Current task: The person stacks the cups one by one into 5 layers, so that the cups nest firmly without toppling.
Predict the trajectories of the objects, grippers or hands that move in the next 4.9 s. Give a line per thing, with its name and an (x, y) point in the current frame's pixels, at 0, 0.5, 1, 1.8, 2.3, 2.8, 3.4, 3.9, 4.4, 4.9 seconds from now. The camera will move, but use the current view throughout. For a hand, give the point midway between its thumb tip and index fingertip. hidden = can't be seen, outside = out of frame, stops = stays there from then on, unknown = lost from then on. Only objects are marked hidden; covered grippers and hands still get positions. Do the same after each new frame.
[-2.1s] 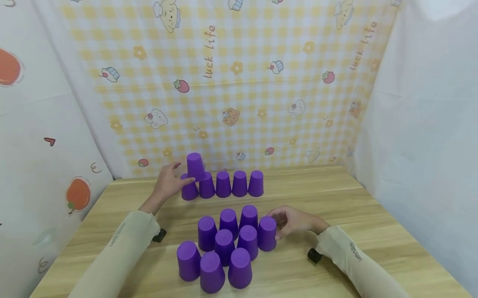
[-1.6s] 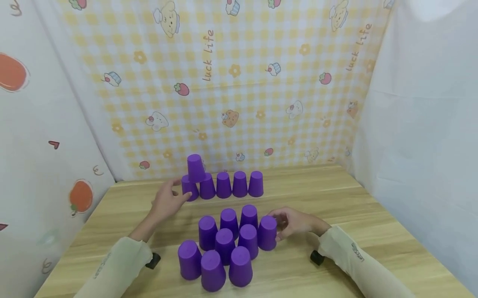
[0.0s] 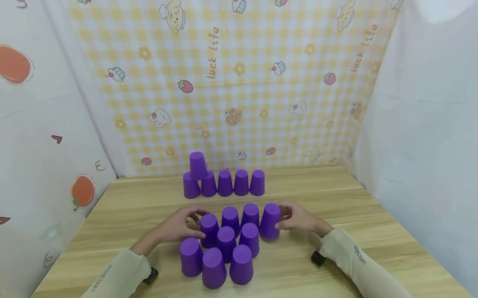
purple plastic cup: (270, 221) (270, 217) (271, 208) (269, 200) (265, 196) (260, 192) (254, 187) (247, 181) (243, 176) (241, 170)
purple plastic cup: (209, 230) (210, 230) (209, 228) (209, 215) (212, 206) (214, 194) (215, 187) (215, 182) (217, 176) (218, 171)
left hand: (205, 226) (206, 227) (205, 226) (205, 210) (207, 202) (209, 190) (210, 183) (210, 176) (211, 170) (214, 166)
right hand: (270, 221) (270, 216) (271, 208) (268, 198) (263, 195) (259, 190) (253, 185) (245, 179) (241, 174) (238, 168)

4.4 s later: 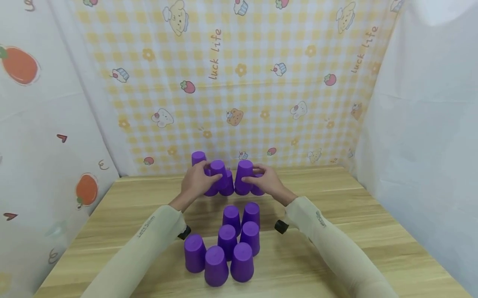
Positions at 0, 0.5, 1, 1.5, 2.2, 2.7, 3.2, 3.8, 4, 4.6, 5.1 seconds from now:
purple plastic cup: (244, 175) (242, 169) (239, 165) (238, 164) stops
purple plastic cup: (218, 175) (219, 170) (219, 167) stops
left hand: (213, 169) (215, 165) (215, 163) (215, 160) (215, 159) (213, 158) (210, 156) (208, 181) (209, 188) (209, 207) (205, 225)
right hand: (242, 174) (239, 168) (236, 165) (236, 164) (236, 163) (236, 163) (236, 162) (234, 161) (234, 162) (241, 166) (244, 178)

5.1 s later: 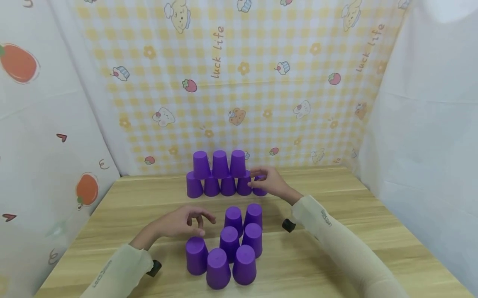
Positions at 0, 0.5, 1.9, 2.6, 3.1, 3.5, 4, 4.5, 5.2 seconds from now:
purple plastic cup: (196, 256) (196, 256) (200, 248) (204, 236) (208, 227) (210, 220) (212, 214) stops
purple plastic cup: (253, 216) (253, 216) (253, 216) (253, 216) (254, 216) (254, 215) (254, 209) (252, 199) (254, 183)
left hand: (207, 227) (203, 239) (197, 244) (202, 233) (206, 225) (209, 217) (211, 211) stops
right hand: (246, 178) (250, 194) (253, 214) (254, 214) (253, 214) (253, 213) (254, 204) (252, 193) (253, 176)

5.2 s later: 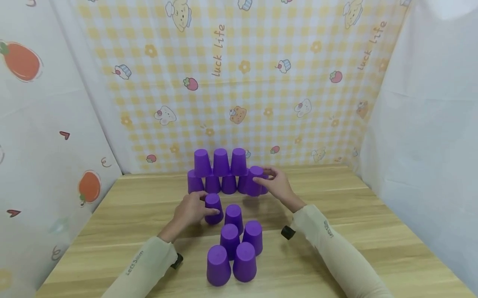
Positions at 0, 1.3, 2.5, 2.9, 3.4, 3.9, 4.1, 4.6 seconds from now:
purple plastic cup: (255, 181) (257, 163) stops
right hand: (253, 174) (258, 155) (258, 156) (260, 158) (260, 167) (254, 185) (254, 190) (252, 203)

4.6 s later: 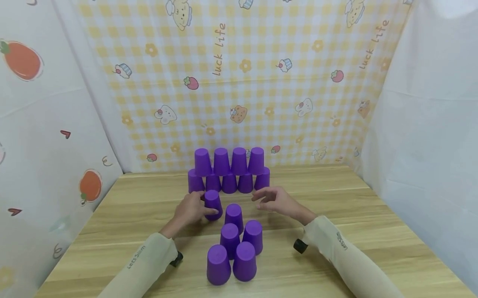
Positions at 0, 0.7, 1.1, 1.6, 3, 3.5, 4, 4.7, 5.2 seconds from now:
purple plastic cup: (213, 204) (213, 194) (213, 185) (211, 171) (208, 151) (209, 148) (208, 145) (208, 141) (210, 140)
purple plastic cup: (253, 236) (253, 236) (253, 236) (253, 236) (255, 220) (254, 202) (251, 188) (243, 178) (241, 172)
left hand: (210, 207) (207, 192) (209, 183) (207, 169) (204, 147) (205, 145) (204, 142) (203, 137) (205, 136)
right hand: (253, 203) (252, 214) (253, 220) (255, 231) (254, 212) (255, 195) (251, 180) (241, 170) (241, 163)

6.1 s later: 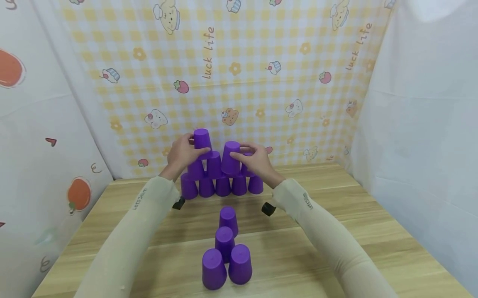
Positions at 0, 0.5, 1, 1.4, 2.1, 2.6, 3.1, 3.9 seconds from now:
purple plastic cup: (231, 157) (229, 152) (228, 148) (225, 145) (221, 144) stops
left hand: (198, 142) (198, 144) (194, 148) (200, 160) (208, 179) (228, 200) (231, 212) (224, 209)
right hand: (230, 149) (228, 143) (227, 138) (224, 136) (220, 135) (220, 134) (224, 137) (228, 167)

